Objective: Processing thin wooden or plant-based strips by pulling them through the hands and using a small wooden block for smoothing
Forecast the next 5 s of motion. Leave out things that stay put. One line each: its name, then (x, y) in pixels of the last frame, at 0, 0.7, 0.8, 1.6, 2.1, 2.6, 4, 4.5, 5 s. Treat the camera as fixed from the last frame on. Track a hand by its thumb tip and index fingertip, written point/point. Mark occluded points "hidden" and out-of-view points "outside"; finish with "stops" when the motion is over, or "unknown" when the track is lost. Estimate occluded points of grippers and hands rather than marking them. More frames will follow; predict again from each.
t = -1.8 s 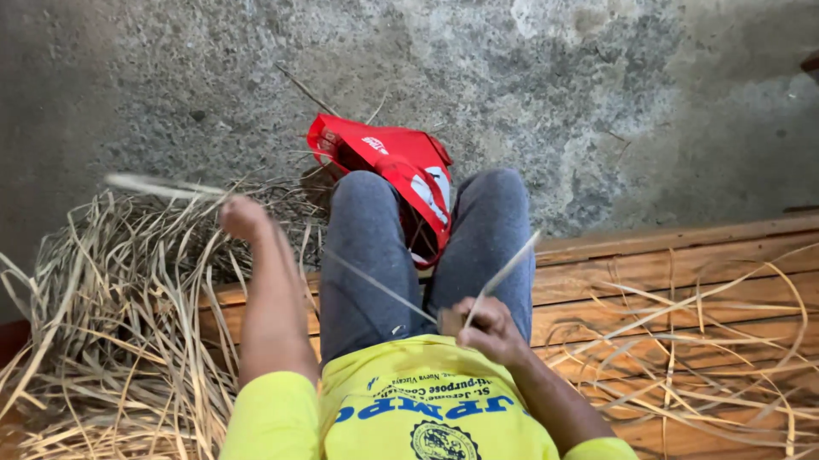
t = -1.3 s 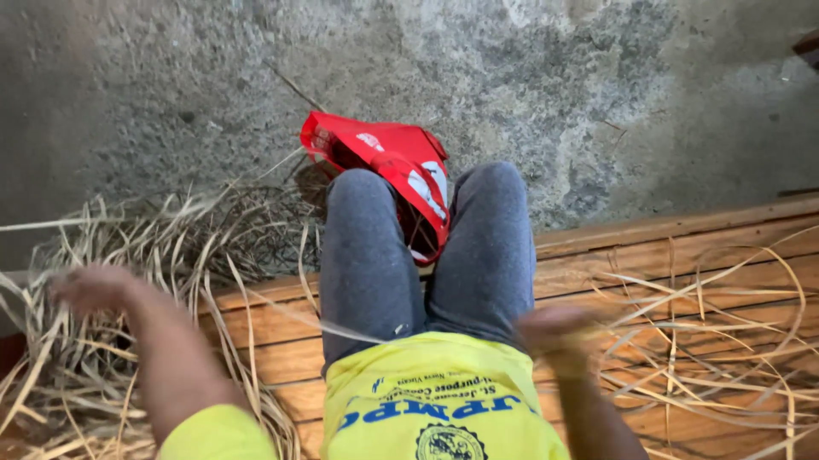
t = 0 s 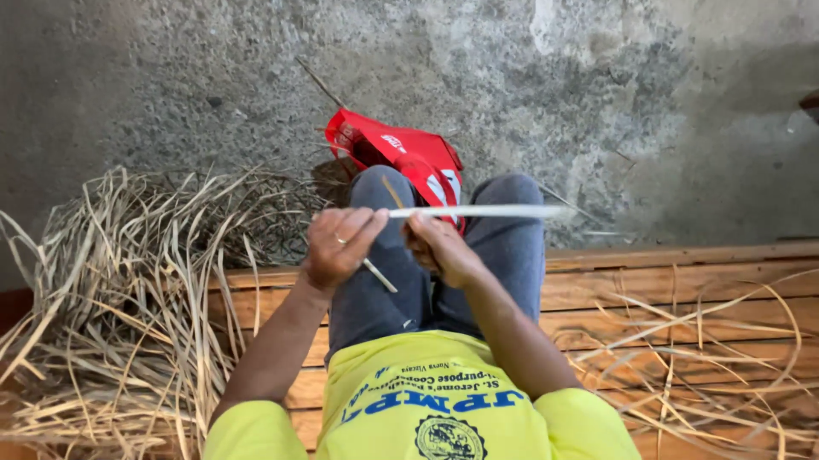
thin dried leaf strip: (429, 211) (413, 233) (410, 229) (596, 101) (426, 215) (426, 209) (422, 215) (445, 204) (449, 221)
flat wooden smoothing stick: (407, 215) (428, 227) (447, 235) (428, 217) (418, 207) (490, 226) (490, 216) (570, 208) (445, 219)
left hand: (381, 224)/(389, 216) (385, 225)/(382, 225) (361, 215)/(357, 217) (331, 180)/(333, 180) (415, 227)/(413, 215) (348, 198)/(345, 201) (352, 207)/(358, 216) (267, 152)/(263, 136) (441, 236)/(437, 234)
right hand: (418, 217)/(414, 236) (433, 230)/(426, 241) (449, 229)/(439, 242) (600, 211)/(575, 208) (421, 216)/(420, 226) (493, 211)/(480, 230) (491, 219)/(483, 228) (578, 201)/(559, 218) (448, 230)/(448, 238)

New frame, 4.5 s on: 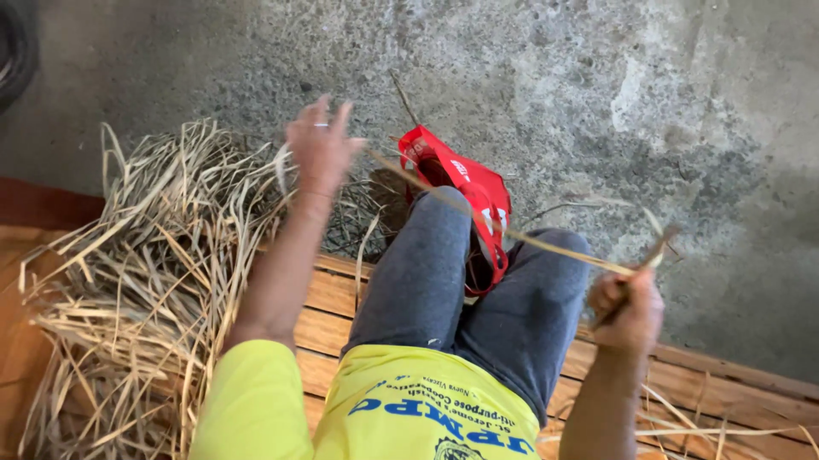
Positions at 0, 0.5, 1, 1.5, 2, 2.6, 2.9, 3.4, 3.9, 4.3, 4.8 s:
thin dried leaf strip: (512, 234) (513, 250) (501, 253) (543, 235) (491, 244) (470, 216) (465, 206) (619, 190) (517, 237) (499, 217) (596, 196)
flat wooden smoothing stick: (636, 275) (507, 247) (542, 275) (671, 264) (477, 242) (562, 243) (596, 241) (540, 241) (489, 240) (607, 265) (645, 297)
left hand: (360, 137)/(362, 121) (504, 262)/(500, 258) (455, 234)/(449, 233) (409, 213)/(407, 212) (472, 248)/(465, 248) (343, 192)/(338, 193) (305, 178)/(302, 179) (355, 171)/(354, 170) (467, 221)/(468, 221) (386, 178)/(381, 178) (448, 222)/(448, 227)
right hand: (646, 271)/(622, 281) (507, 258)/(505, 266) (551, 266)/(535, 277) (699, 258)/(663, 262) (479, 246)/(477, 262) (571, 230)/(554, 247) (611, 229)/(587, 244) (632, 251)/(612, 257) (494, 225)/(489, 250) (626, 248)/(602, 265) (655, 279)/(638, 317)

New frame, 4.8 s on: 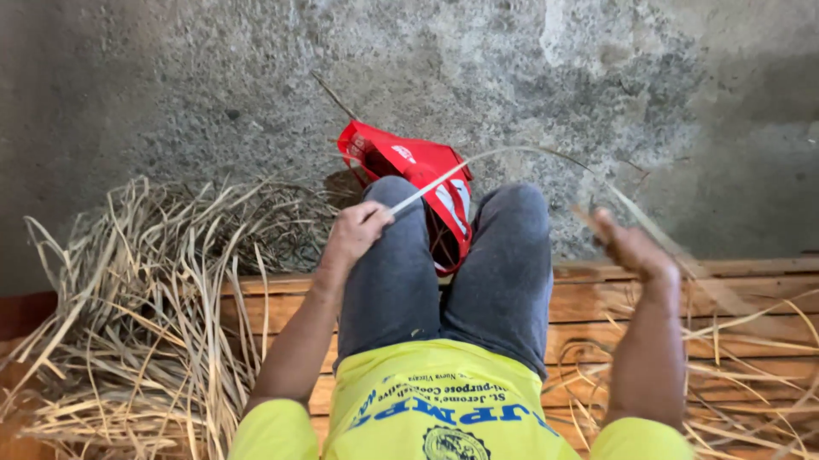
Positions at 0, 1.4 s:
thin dried leaf strip: (518, 148) (309, 173)
left hand: (386, 219)/(389, 224) (274, 211)/(271, 215)
right hand: (601, 211)/(600, 250) (670, 223)/(670, 215)

